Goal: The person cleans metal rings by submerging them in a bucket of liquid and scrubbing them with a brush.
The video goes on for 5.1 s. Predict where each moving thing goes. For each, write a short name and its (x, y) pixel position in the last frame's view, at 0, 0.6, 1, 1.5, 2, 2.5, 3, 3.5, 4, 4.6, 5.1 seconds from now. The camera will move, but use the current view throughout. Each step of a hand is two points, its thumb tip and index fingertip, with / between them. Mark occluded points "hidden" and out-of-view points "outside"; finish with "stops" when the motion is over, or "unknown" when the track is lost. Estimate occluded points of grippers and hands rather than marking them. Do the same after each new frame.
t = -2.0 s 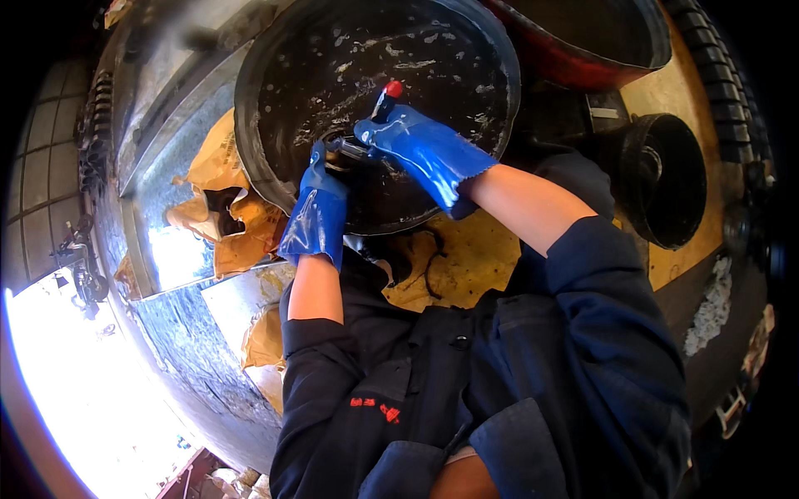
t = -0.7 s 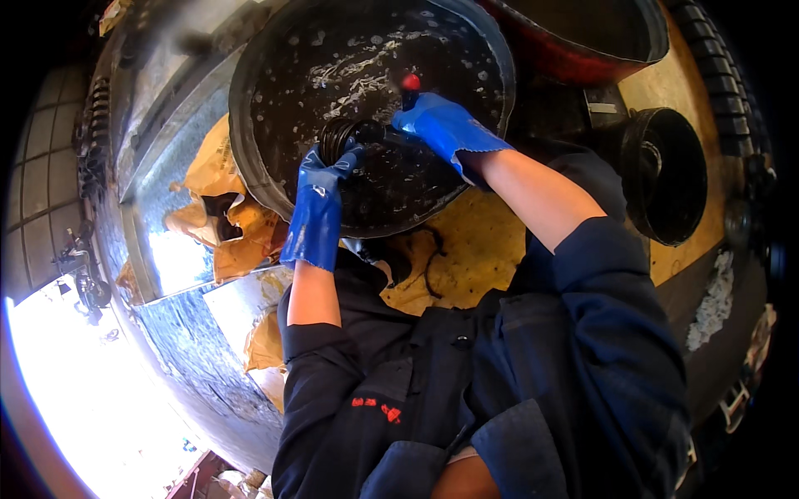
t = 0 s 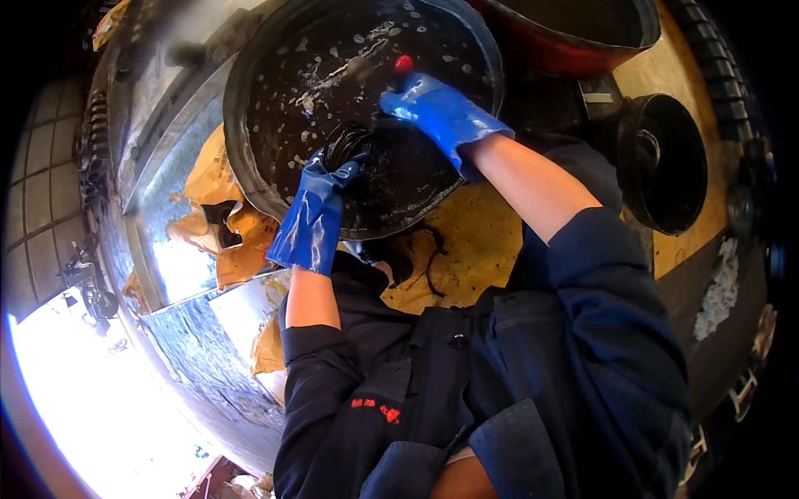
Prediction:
brush with red-tipped black handle: (397, 92) (396, 62) (403, 74) (398, 119) (320, 120) (386, 103) (344, 99) (397, 91) (360, 113) (377, 102) (346, 133)
bunch of metal rings: (348, 147) (351, 146) (356, 152) (335, 163) (314, 174) (329, 151) (336, 158) (325, 151) (328, 148) (331, 156) (333, 168)
left hand: (352, 161)/(347, 142) (376, 162)/(372, 150) (370, 154)/(370, 150) (362, 195)/(346, 173) (319, 169)/(312, 152) (320, 161)/(310, 143) (328, 160)/(321, 140) (316, 163)/(315, 148) (311, 167)/(307, 155) (298, 170)/(298, 163) (305, 154)/(311, 150)
right hand: (383, 101)/(391, 102) (397, 72)/(398, 74) (400, 87)/(398, 81) (415, 140)/(415, 124) (312, 125)/(320, 127) (383, 104)/(380, 109) (342, 100)/(343, 107) (397, 98)/(402, 101) (345, 123)/(362, 132) (361, 113)/(368, 117) (340, 137)/(349, 138)

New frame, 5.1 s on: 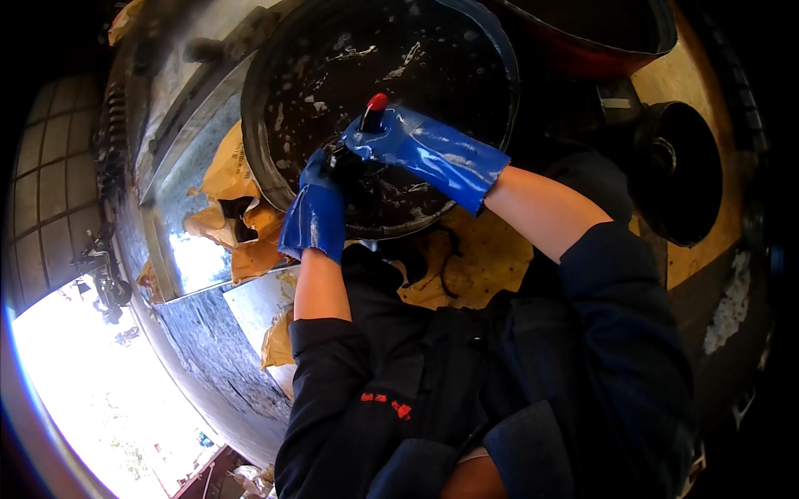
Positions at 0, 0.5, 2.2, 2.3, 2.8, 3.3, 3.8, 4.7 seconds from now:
brush with red-tipped black handle: (362, 131) (388, 95) (385, 148) (389, 140) (357, 119) (428, 96) (377, 117) (411, 80)
bunch of metal rings: (350, 165) (365, 151) (343, 158) (344, 158) (362, 174) (363, 154) (334, 149) (355, 145)
left hand: (321, 150)/(327, 146) (375, 163)/(369, 148) (374, 179)/(359, 172) (369, 179)/(354, 173) (355, 162)/(350, 143) (360, 160)/(349, 140) (337, 169)/(339, 151) (376, 155)/(372, 148)
right hand: (356, 136)/(366, 137) (378, 99)/(381, 105) (387, 160)/(390, 153) (389, 156)/(393, 148) (344, 126)/(355, 135) (409, 101)/(413, 105) (366, 129)/(373, 135) (404, 89)/(404, 94)

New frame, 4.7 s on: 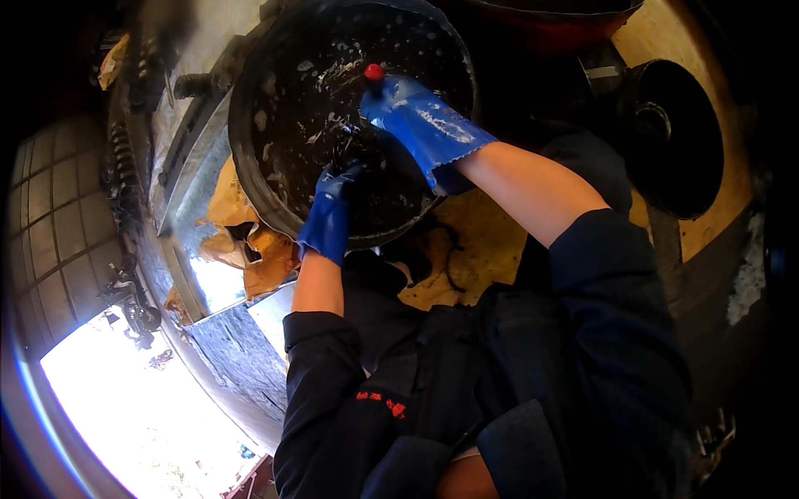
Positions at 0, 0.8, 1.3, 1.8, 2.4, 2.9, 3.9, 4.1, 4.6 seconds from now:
brush with red-tipped black handle: (373, 95) (378, 107) (379, 93) (354, 110) (331, 100) (370, 125) (342, 140) (373, 116) (340, 136)
bunch of metal rings: (343, 160) (335, 169) (330, 175) (317, 164) (334, 168) (312, 166) (328, 170) (332, 172) (333, 166)
left hand: (363, 167)/(361, 160) (358, 198)/(348, 189) (333, 188)/(326, 168) (321, 179)/(307, 161) (319, 174)/(311, 156) (299, 174)/(298, 163) (318, 188)/(317, 165) (318, 185)/(322, 167) (323, 173)/(323, 159)
right hand: (367, 106)/(370, 109) (385, 129)/(384, 116) (357, 107)/(354, 112) (343, 114)/(345, 124) (320, 103)/(336, 112) (359, 129)/(370, 136) (333, 144)/(349, 147) (357, 122)/(370, 121) (334, 139)/(335, 133)

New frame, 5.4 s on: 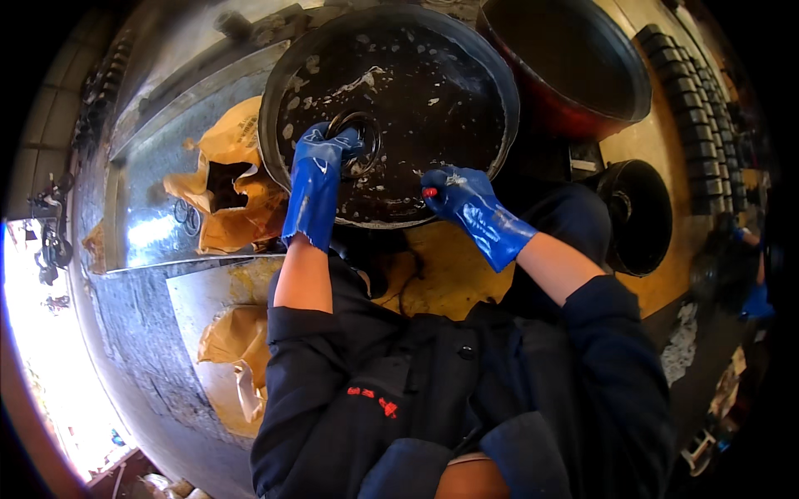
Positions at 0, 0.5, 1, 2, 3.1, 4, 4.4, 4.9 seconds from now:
brush with red-tipped black handle: (432, 192) (433, 185) (435, 184) (432, 181) (441, 183) (452, 197) (411, 192) (419, 205)
bunch of metal rings: (352, 143) (390, 201) (385, 175) (335, 123) (183, 235) stops
left hand: (357, 132)/(348, 127) (390, 170)/(400, 170) (382, 149)/(392, 146) (312, 119)/(317, 113) (187, 280)/(189, 270) (356, 149)/(356, 143) (388, 182)/(384, 180) (391, 192)/(387, 184)
right hand: (431, 187)/(432, 182) (434, 180)/(439, 176) (437, 181)/(440, 176) (432, 184)/(434, 181) (445, 179)/(444, 172) (429, 185)/(434, 182) (593, 143)/(590, 130) (621, 221)/(623, 208)

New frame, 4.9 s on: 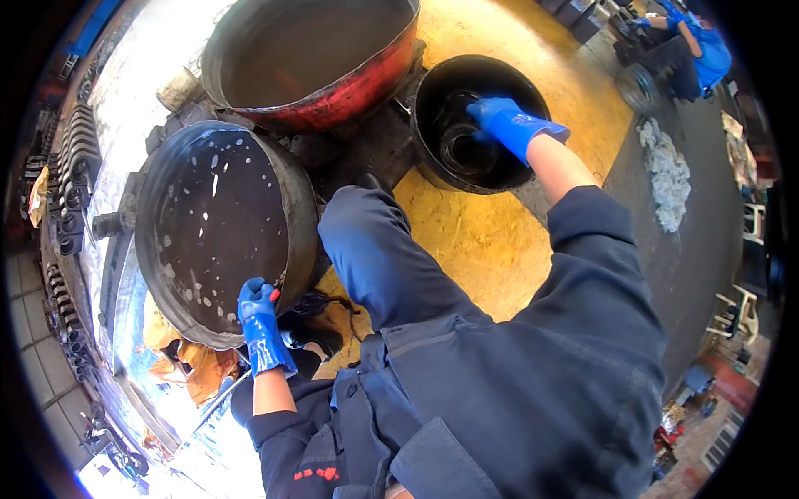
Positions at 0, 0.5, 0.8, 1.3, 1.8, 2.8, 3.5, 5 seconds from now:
bunch of metal rings: hidden (465, 116) (472, 113) (506, 119) (251, 173) (238, 258) (262, 266) (240, 267)
left hand: (266, 286)/(261, 281) (269, 292)/(262, 285) (270, 289)/(263, 283) (270, 280)/(265, 277) (212, 275)/(202, 270) (156, 321)/(155, 310) (155, 313)/(155, 300) (153, 313)/(154, 302)
right hand: (480, 134)/(476, 117) (456, 111)/(448, 104) (458, 112)/(454, 104) (521, 110)/(510, 102) (253, 159)/(249, 150) (245, 275)/(244, 262) (245, 270)/(251, 264) (226, 277)/(234, 264)

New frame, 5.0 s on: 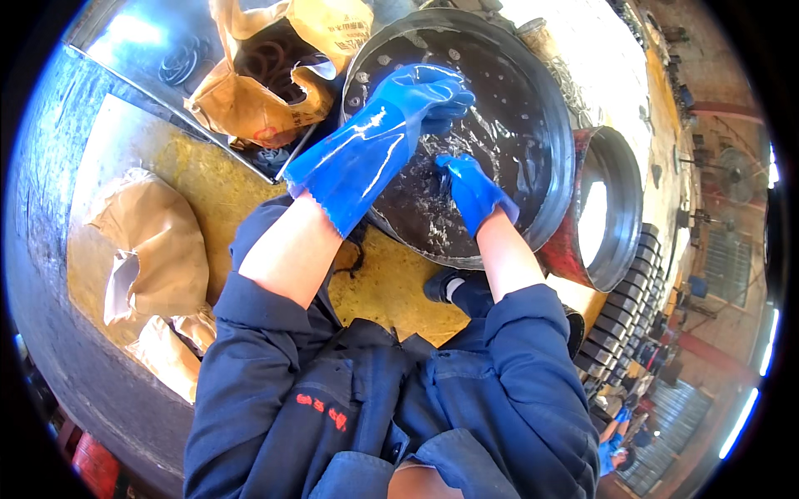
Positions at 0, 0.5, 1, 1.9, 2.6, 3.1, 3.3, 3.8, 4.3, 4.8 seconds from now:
bunch of metal rings: (444, 178) (443, 157) (441, 156) (457, 166) (439, 167) (451, 169) (447, 147) (424, 114) (388, 47) (387, 54)
left hand: (455, 80)/(461, 79) (445, 83)/(453, 80) (458, 90)/(463, 86) (461, 91)/(468, 86) (462, 87)/(467, 85) (447, 98)/(447, 94) (441, 119)/(419, 118) (403, 128)/(423, 116) (380, 42)/(387, 31) (372, 35)/(380, 27)
right hand: (436, 162)/(435, 161) (437, 161)/(436, 161) (436, 164)/(437, 159) (435, 171)/(431, 169) (438, 163)/(437, 162) (440, 163)/(439, 161) (443, 144)/(433, 140) (428, 143)/(433, 134) (406, 190)/(413, 163) (375, 162)/(380, 152)

